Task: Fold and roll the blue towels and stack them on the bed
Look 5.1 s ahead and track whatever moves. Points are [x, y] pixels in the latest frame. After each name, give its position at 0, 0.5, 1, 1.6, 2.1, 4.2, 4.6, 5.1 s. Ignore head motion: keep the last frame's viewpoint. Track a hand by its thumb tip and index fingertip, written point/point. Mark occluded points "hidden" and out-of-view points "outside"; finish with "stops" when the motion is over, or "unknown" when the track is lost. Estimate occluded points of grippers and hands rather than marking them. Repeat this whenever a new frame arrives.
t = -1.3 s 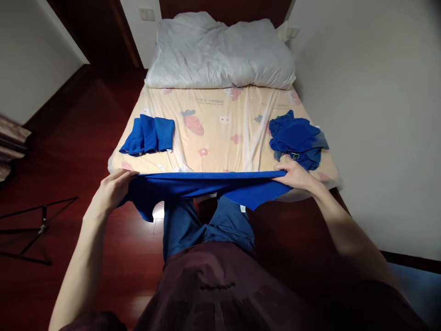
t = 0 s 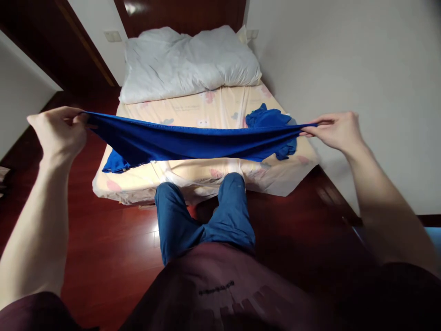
blue towel: [200, 144] [206, 144] [207, 119] [207, 152] [207, 153] [198, 147] stops
left hand: [83, 118]/[84, 115] [115, 124]/[113, 123] [130, 112]/[131, 115] [160, 180]/[161, 180] [160, 153]/[162, 148] unknown
right hand: [299, 129]/[304, 127] [295, 120]/[296, 119] [279, 111]/[278, 107] [257, 165]/[254, 165] [259, 163]/[258, 160] [225, 135]/[227, 131] [227, 137]/[230, 132] [232, 149]/[233, 142]

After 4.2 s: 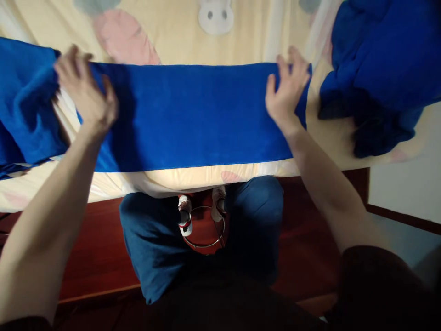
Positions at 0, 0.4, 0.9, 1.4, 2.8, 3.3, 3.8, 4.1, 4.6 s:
right hand: [268, 77]/[276, 61] [269, 83]/[280, 64] [274, 122]/[281, 102] [309, 153]/[309, 149] [277, 92]/[292, 76] [306, 70]/[306, 64] [294, 69]/[298, 59] [287, 75]/[298, 62] [303, 141]/[309, 124]

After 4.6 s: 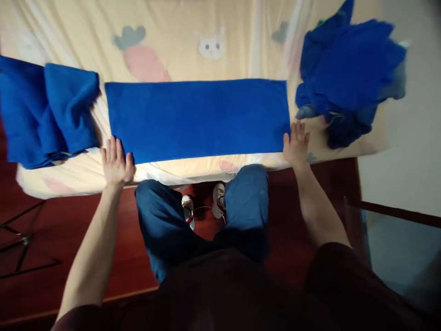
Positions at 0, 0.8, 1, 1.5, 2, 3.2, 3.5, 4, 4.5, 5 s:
blue towel: [201, 119] [201, 119] [201, 119] [201, 119] [204, 124] [204, 124] [205, 124] [210, 103] outside [180, 108]
left hand: [133, 155]/[120, 139] [174, 230]/[167, 214] [173, 232]/[165, 215] [171, 231]/[163, 214] unknown
right hand: [283, 136]/[287, 124] [225, 200]/[228, 185] [208, 188]/[206, 180] [208, 164]/[205, 162] [206, 155]/[203, 154] [206, 157]/[202, 157] [208, 156]/[203, 158] [316, 152]/[277, 166] unknown

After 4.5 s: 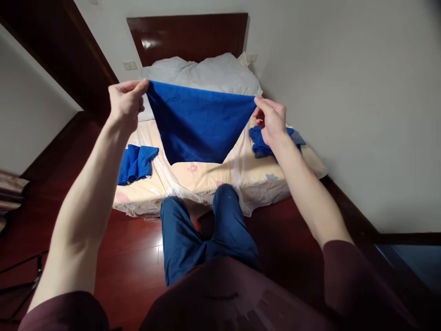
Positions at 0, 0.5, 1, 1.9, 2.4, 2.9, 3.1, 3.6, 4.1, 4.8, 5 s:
blue towel: [198, 122] [195, 141] [196, 137] [195, 139] [201, 150] [202, 160] stops
left hand: [150, 77]/[146, 90] [140, 104]/[140, 110] [147, 118]/[141, 108] [164, 115]/[160, 113] [183, 167]/[179, 166] [185, 176]/[184, 180] [185, 179]/[183, 182] [185, 164]/[183, 169] [184, 147]/[184, 148] [183, 148]/[183, 147] [183, 147]/[182, 145]
right hand: [254, 93]/[254, 110] [245, 95]/[249, 104] [242, 109]/[250, 108] [221, 110]/[228, 112] [221, 161]/[225, 161] [224, 172]/[226, 171] stops

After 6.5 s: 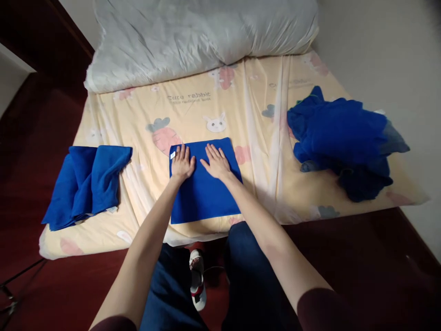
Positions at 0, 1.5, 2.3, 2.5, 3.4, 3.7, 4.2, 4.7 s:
left hand: [193, 157]/[188, 146] [165, 258]/[169, 244] [168, 247]/[168, 233] [171, 240]/[175, 228] [171, 227]/[179, 215] [169, 228]/[175, 218] [166, 233]/[177, 221] [165, 229]/[173, 215]
right hand: [202, 158]/[205, 146] [263, 234]/[247, 224] [246, 227]/[243, 217] [249, 223]/[245, 212] [246, 213]/[236, 205] [248, 213]/[239, 207] [248, 218]/[238, 207] [250, 213]/[240, 205]

